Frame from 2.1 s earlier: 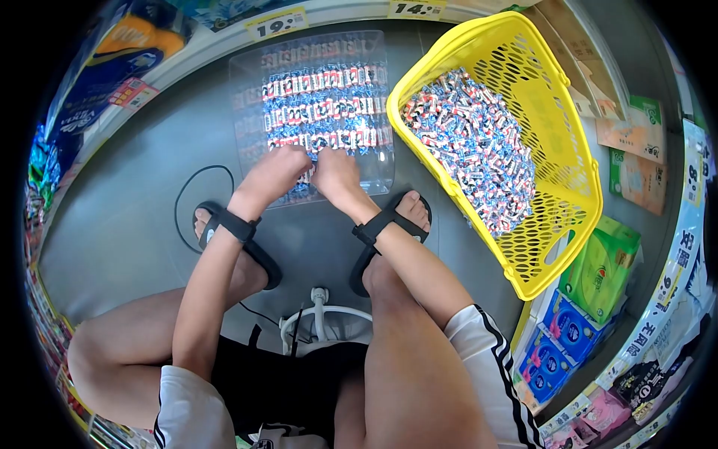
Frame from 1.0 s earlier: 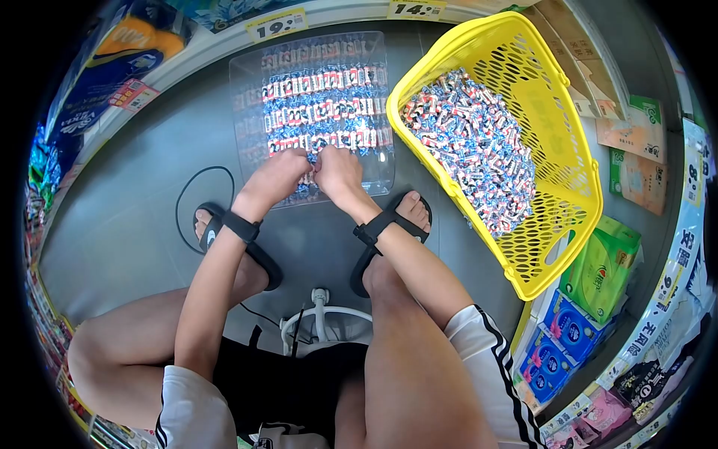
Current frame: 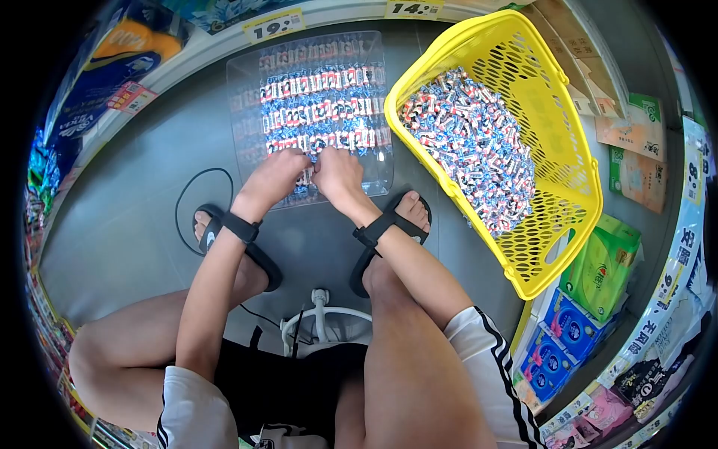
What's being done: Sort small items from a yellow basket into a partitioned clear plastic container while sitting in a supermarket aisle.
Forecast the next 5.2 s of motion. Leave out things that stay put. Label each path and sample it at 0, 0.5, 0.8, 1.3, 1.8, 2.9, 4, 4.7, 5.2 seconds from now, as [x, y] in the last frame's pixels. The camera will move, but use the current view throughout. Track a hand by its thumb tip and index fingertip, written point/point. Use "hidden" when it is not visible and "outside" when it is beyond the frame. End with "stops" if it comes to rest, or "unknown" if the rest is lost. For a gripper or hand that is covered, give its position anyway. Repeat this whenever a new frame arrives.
blue and white wrapped candy: hidden hidden hidden hidden hidden hidden hidden [503, 162] [435, 178]
left hand: [299, 170]/[306, 164] [303, 165]/[309, 163] [344, 172]/[348, 168] [458, 192]/[469, 192] [539, 168]/[544, 166] [478, 147]/[490, 152] [495, 153]/[503, 157] [489, 159]/[503, 145] [414, 180]/[417, 164]
right hand: [319, 171]/[321, 165] [330, 176]/[331, 170] [369, 193]/[371, 190] [479, 217]/[478, 210] [555, 181]/[555, 174] [500, 157]/[490, 138] [505, 161]/[503, 146] [498, 170]/[501, 152] [445, 191]/[446, 168]

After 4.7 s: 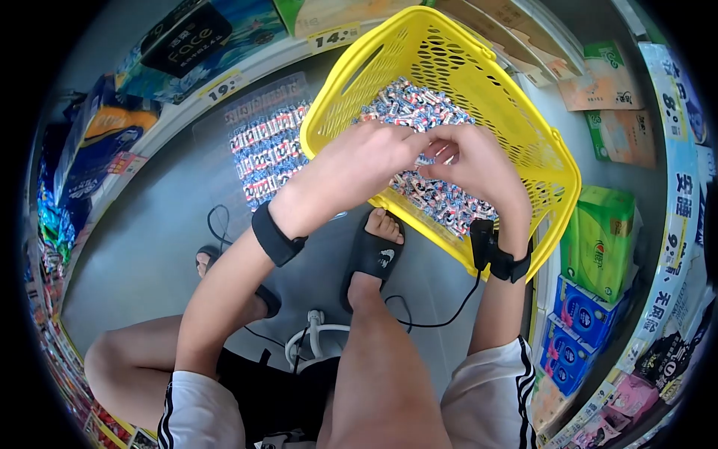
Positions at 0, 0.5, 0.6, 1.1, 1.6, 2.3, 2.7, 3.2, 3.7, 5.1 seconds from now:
blue and white wrapped candy: [425, 161] [339, 195] [319, 201] [284, 207] [285, 197] [289, 195] [290, 196] [289, 196] [290, 196] hidden
left hand: [404, 162]/[415, 144] [323, 202]/[319, 188] [305, 205]/[301, 192] [276, 211]/[280, 199] [267, 199]/[275, 186] [268, 209]/[283, 201] [269, 210]/[284, 202] [270, 210]/[285, 202] [270, 210]/[284, 202] [405, 199]/[400, 190]
right hand: [425, 170]/[427, 151] [352, 205]/[349, 184] [332, 209]/[332, 191] [294, 212]/[301, 203] [300, 199]/[302, 196] [294, 202]/[299, 198] [296, 203]/[299, 199] [297, 204]/[298, 200] [295, 202]/[299, 199] [417, 212]/[428, 195]

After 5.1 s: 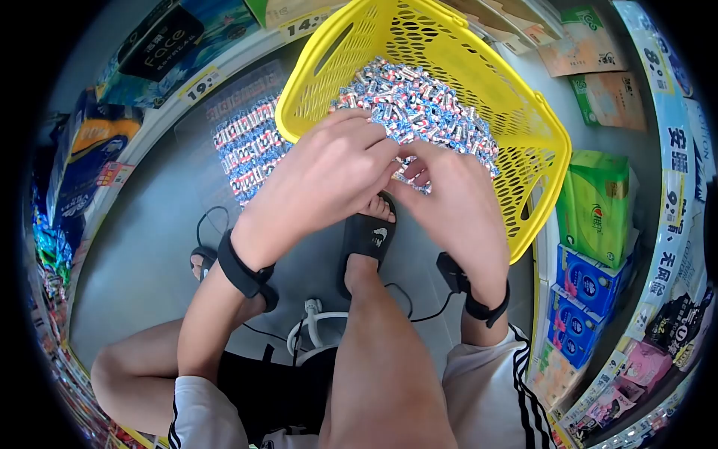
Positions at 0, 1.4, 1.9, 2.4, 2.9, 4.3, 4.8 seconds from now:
blue and white wrapped candy: hidden [414, 107] [415, 109] [416, 111] [399, 117] [276, 209] [276, 196]
left hand: [384, 166]/[377, 156] [392, 106]/[405, 103] [388, 105]/[395, 103] [399, 106]/[401, 100] [374, 127]/[374, 114] [270, 211]/[270, 200] [273, 199]/[275, 186]
right hand: [398, 179]/[409, 162] [407, 116]/[406, 104] [396, 106]/[411, 103] [419, 121]/[424, 113] [401, 129]/[408, 115] [288, 207]/[292, 203] [289, 197]/[288, 191]

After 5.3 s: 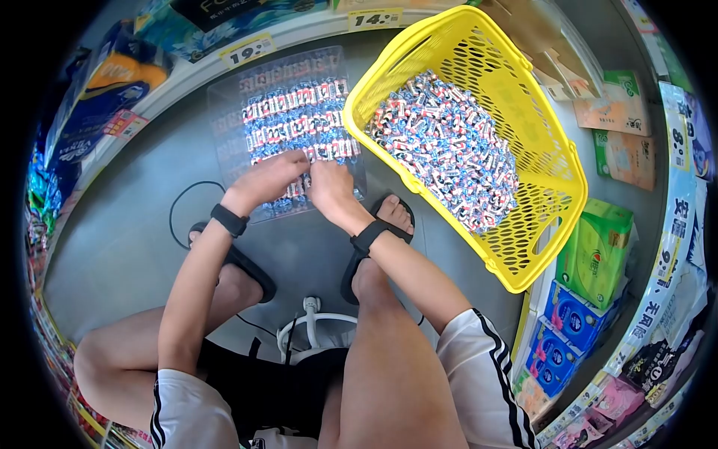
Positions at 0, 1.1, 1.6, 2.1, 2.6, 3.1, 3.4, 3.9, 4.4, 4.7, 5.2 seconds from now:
left hand: [295, 179]/[305, 167] [284, 180]/[304, 176] [289, 180]/[301, 178] [289, 178]/[305, 176] [283, 178]/[297, 178] [288, 178]/[303, 175] [287, 177]/[303, 174] [307, 185]/[313, 176] [407, 193]/[421, 182] [462, 156]/[483, 152] [460, 125]/[474, 125]
right hand: [319, 182]/[319, 177] [318, 175]/[317, 175] [316, 178]/[317, 176] [318, 174]/[319, 174] [312, 169]/[314, 173] [316, 170]/[317, 173] [315, 172]/[316, 173] [324, 193]/[333, 191] [436, 208]/[438, 209] [491, 168]/[490, 161] [471, 143]/[476, 130]

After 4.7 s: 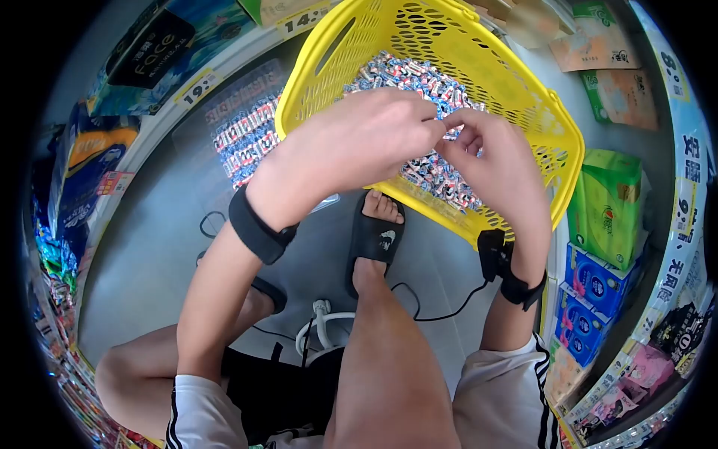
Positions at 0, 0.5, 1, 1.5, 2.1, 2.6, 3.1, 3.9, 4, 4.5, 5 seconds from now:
blue and white wrapped candy: hidden [442, 110] [434, 115] [441, 115] [449, 105] [399, 125] [278, 192] [287, 182] stops
left hand: [402, 139]/[425, 128] [414, 101]/[432, 97] [411, 113]/[416, 115] [423, 118]/[421, 114] [431, 99]/[435, 86] [352, 125]/[366, 110] [268, 187]/[266, 174] [282, 177]/[286, 172] [281, 176]/[288, 169] [283, 177]/[286, 170] [277, 178]/[281, 173]
right hand: [443, 143]/[444, 134] [433, 117]/[440, 101] [441, 129]/[426, 110] [441, 125]/[439, 115] [448, 117]/[444, 102] [387, 137]/[396, 117] [285, 188]/[288, 186] [292, 192]/[293, 178] [293, 192]/[293, 178] [295, 189]/[294, 178] [296, 186]/[294, 178]

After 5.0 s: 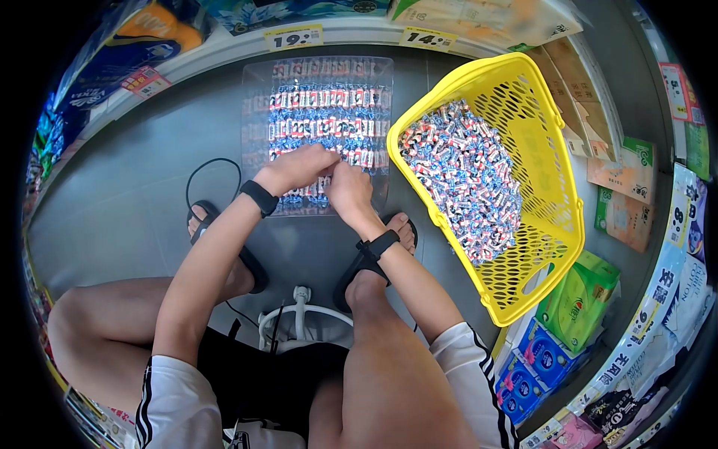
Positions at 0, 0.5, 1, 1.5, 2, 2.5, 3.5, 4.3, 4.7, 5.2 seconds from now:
blue and white wrapped candy: hidden hidden hidden hidden hidden hidden hidden [480, 176] [489, 182] [498, 186]
left hand: [322, 166]/[328, 163] [325, 167]/[333, 159] [327, 168]/[333, 159] [327, 165]/[334, 156] [359, 173]/[375, 170] [437, 199]/[457, 195] [462, 166]/[466, 165] [458, 192]/[460, 181] [470, 192]/[472, 176] [471, 189]/[473, 181]
right hand: [334, 181]/[334, 173] [331, 182]/[334, 169] [328, 177]/[333, 168] [328, 182]/[340, 173] [346, 202]/[355, 196] [456, 233]/[456, 230] [466, 188]/[469, 180] [471, 191]/[476, 189] [489, 186]/[488, 188] [485, 189]/[493, 191]

